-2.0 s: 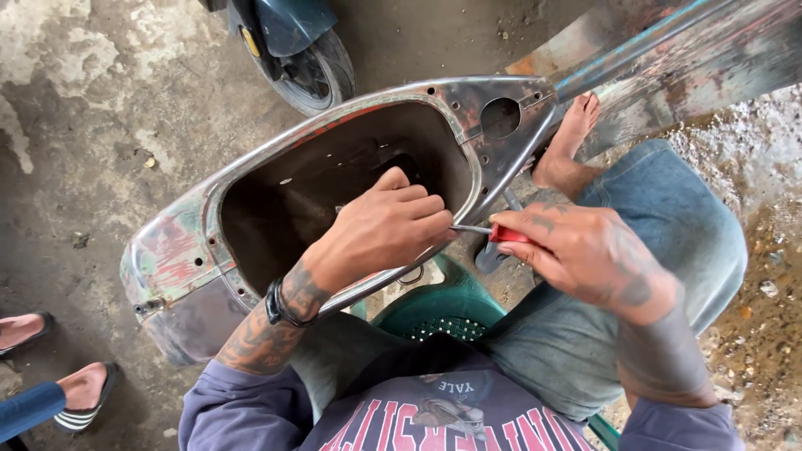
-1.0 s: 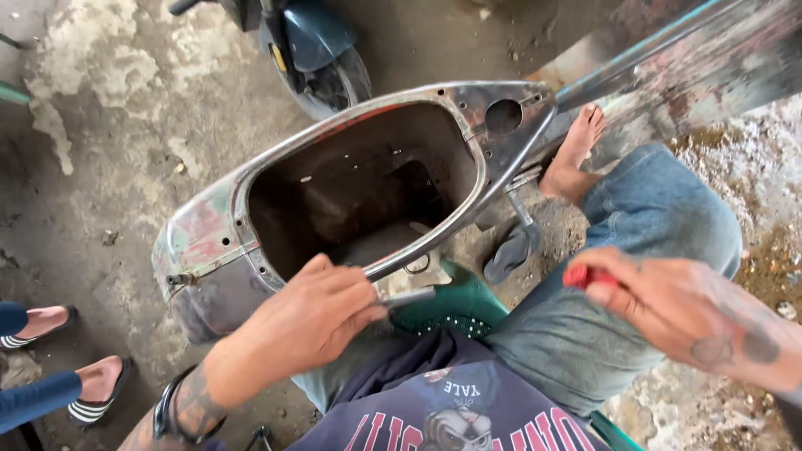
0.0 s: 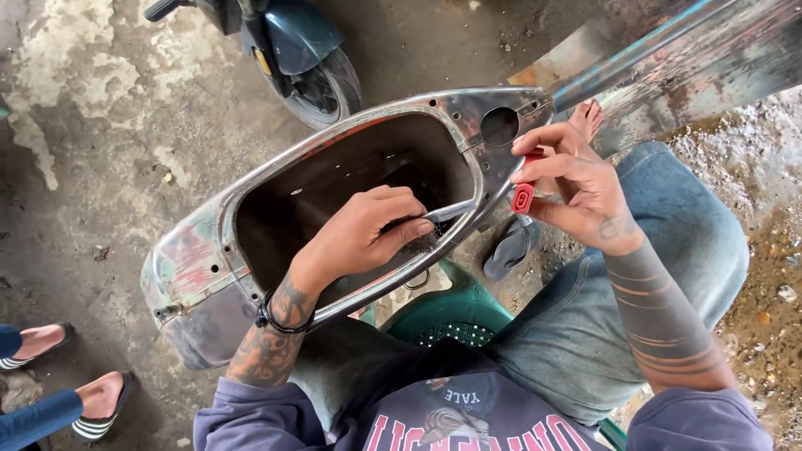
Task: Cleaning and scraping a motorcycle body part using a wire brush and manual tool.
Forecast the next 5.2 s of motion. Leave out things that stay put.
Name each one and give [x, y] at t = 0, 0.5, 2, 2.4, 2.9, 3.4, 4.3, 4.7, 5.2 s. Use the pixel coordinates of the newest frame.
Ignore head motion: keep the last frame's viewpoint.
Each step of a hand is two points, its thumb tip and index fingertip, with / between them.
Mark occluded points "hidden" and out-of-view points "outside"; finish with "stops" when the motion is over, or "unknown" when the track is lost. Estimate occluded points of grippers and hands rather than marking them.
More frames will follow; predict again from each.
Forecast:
red plastic brush handle: [526, 188] [506, 195] [490, 206] [482, 210] [483, 214] [473, 224] [478, 231] [506, 219] [509, 223]
curved metal wire brush head: [439, 217] [428, 212] [433, 226] [432, 227] [432, 230] [429, 235] [433, 240] stops
left hand: [429, 232]/[420, 223] [419, 224]/[409, 219] [428, 236]/[408, 235] [428, 238]/[412, 235] [429, 240]/[411, 237] [429, 245]/[414, 240] [433, 253]/[417, 244] [430, 249]/[413, 243] [432, 255]/[420, 245]
right hand: [516, 209]/[517, 179] [495, 214]/[493, 183] [487, 222]/[465, 202] [475, 226]/[453, 204] [497, 211]/[490, 187] [493, 215]/[478, 210] [499, 219]/[486, 209] [528, 205]/[516, 198] [534, 202]/[521, 199]

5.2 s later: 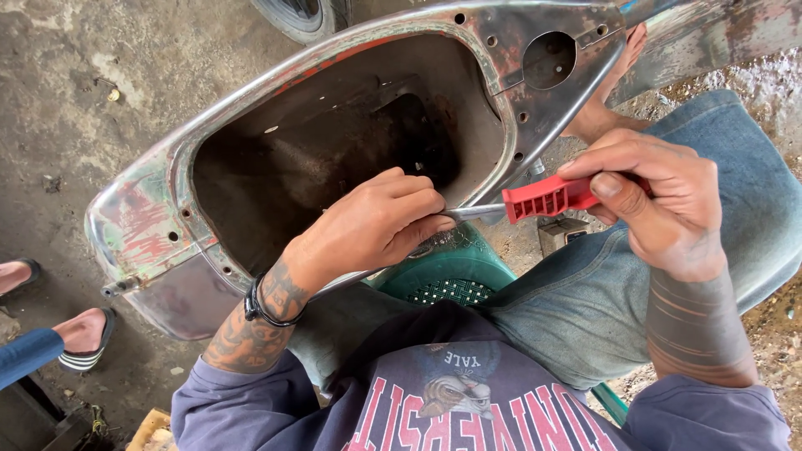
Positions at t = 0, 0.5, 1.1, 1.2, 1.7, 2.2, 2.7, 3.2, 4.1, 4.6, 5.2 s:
red plastic brush handle: [551, 198] [507, 208] [494, 198] [494, 193] [565, 146] [510, 175] [493, 179] [497, 197] [521, 188] [524, 178] [521, 161]
curved metal wire brush head: [456, 215] [453, 213] [442, 210] [435, 216] [424, 184] [368, 159] [368, 102] [374, 107] [401, 96] [410, 98] [422, 86]
left hand: [446, 231]/[431, 218] [449, 230]/[430, 218] [443, 222]/[429, 217] [437, 214]/[433, 205] [289, 63]/[308, 62] [401, 180]/[413, 146] [389, 139]/[396, 119] [401, 156]/[401, 149] [418, 129]/[430, 130] [430, 128]/[450, 124] [440, 131]/[461, 119]
right hand: [591, 175]/[572, 166] [535, 196]/[520, 184] [521, 186]/[498, 182] [524, 174]/[500, 173] [602, 112]/[578, 119] [541, 152]/[517, 150] [499, 197]/[492, 172] [504, 207]/[491, 189] [497, 222]/[523, 154] [513, 191]/[502, 154] [510, 167]/[512, 124]

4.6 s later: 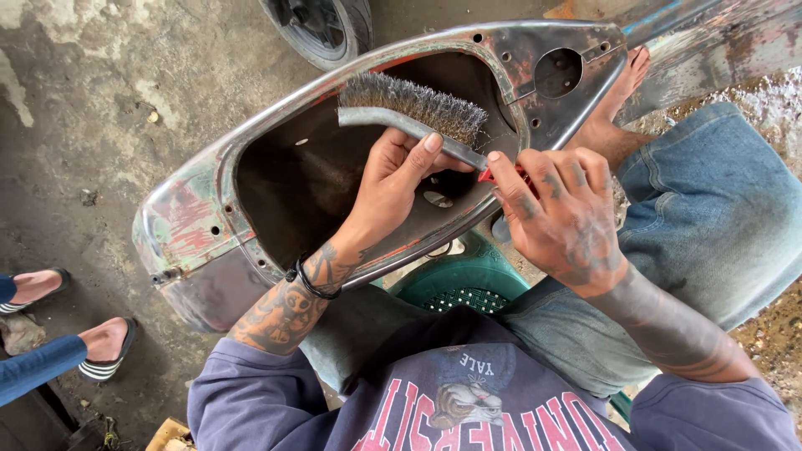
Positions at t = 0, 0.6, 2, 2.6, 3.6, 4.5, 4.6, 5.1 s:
red plastic brush handle: [511, 179] [507, 164] [503, 185] [559, 140] [608, 91] [520, 174] [520, 177] [519, 191]
curved metal wire brush head: [412, 114] [422, 103] [618, 31] outside [795, 8] [741, 144] [733, 159] [720, 210]
left hand: [429, 140]/[447, 137] [438, 141]/[456, 132] [489, 220]/[501, 186] [469, 191]/[477, 150] [401, 115]/[407, 92] [467, 189]/[474, 165] [470, 193]/[476, 167] [478, 200]/[488, 172]
right hand: [503, 193]/[490, 157] [500, 171]/[498, 131] [543, 166]/[560, 124] [793, 40]/[754, 46] [731, 65]/[725, 76] [766, 171]/[720, 142] [766, 193]/[724, 172] [760, 236]/[668, 227]

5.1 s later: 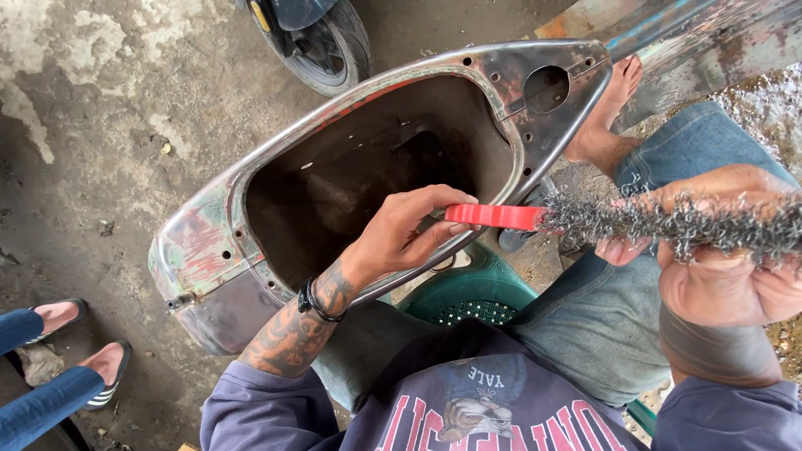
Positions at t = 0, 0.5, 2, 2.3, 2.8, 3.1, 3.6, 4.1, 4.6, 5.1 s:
red plastic brush handle: [496, 217] [489, 219] [582, 154] [584, 183] [577, 198] [572, 208] [565, 223] hidden hidden hidden
curved metal wire brush head: [683, 225] [674, 256] [514, 100] [507, 135] [466, 97] [486, 111] [508, 150] [471, 170] [452, 87] [432, 31]
left hand: [461, 227]/[468, 200] [462, 227]/[473, 198] [317, 112]/[294, 89] [329, 112]/[310, 109] [363, 101]/[321, 122] [367, 100]/[325, 122] [365, 94]/[320, 116] [366, 90]/[324, 107] [365, 88]/[322, 110] [365, 82]/[321, 104]
right hand: [719, 249]/[640, 243] [777, 292]/[661, 232] [578, 175]/[559, 131] [580, 199]/[560, 161] [527, 168]/[516, 118] [540, 189]/[533, 158] [565, 238]/[548, 183] [541, 237]/[516, 182] [510, 174]/[491, 147] [502, 137]/[491, 96]

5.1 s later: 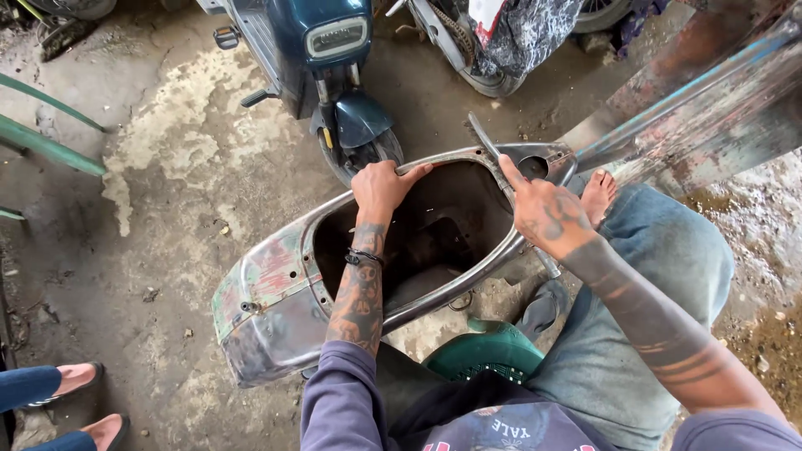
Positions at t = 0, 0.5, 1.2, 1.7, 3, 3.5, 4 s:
red plastic brush handle: hidden [552, 241] hidden hidden [583, 282] [528, 198] hidden
curved metal wire brush head: [484, 138] [505, 187] [509, 165] [548, 221] [537, 221] [488, 144] [503, 149]
right hand: [529, 208]/[522, 179] [548, 244]/[530, 206] [549, 220]/[538, 185] [587, 294]/[578, 245] [578, 289]/[565, 235] [547, 202]/[536, 161] [544, 195]/[531, 153]

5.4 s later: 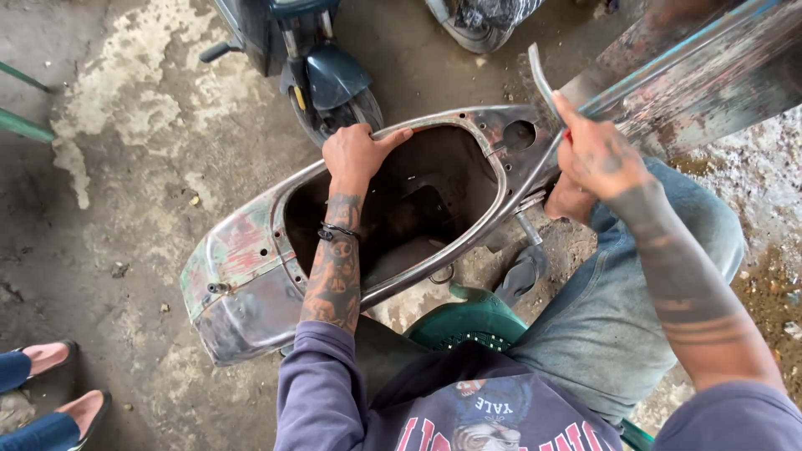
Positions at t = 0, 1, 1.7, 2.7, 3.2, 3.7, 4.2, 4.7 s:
red plastic brush handle: [568, 135] [586, 201] [573, 176] [598, 189] [617, 224] [617, 208] [620, 212] [574, 161]
curved metal wire brush head: [541, 78] [555, 142] [538, 111] [575, 164] [590, 197] hidden hidden hidden
right hand: [567, 137]/[557, 90] [580, 199]/[578, 140] [568, 178]/[564, 127] [591, 202]/[582, 151] [609, 221]/[605, 192] [615, 217]/[608, 200] [614, 240]/[612, 199] [573, 179]/[570, 134]

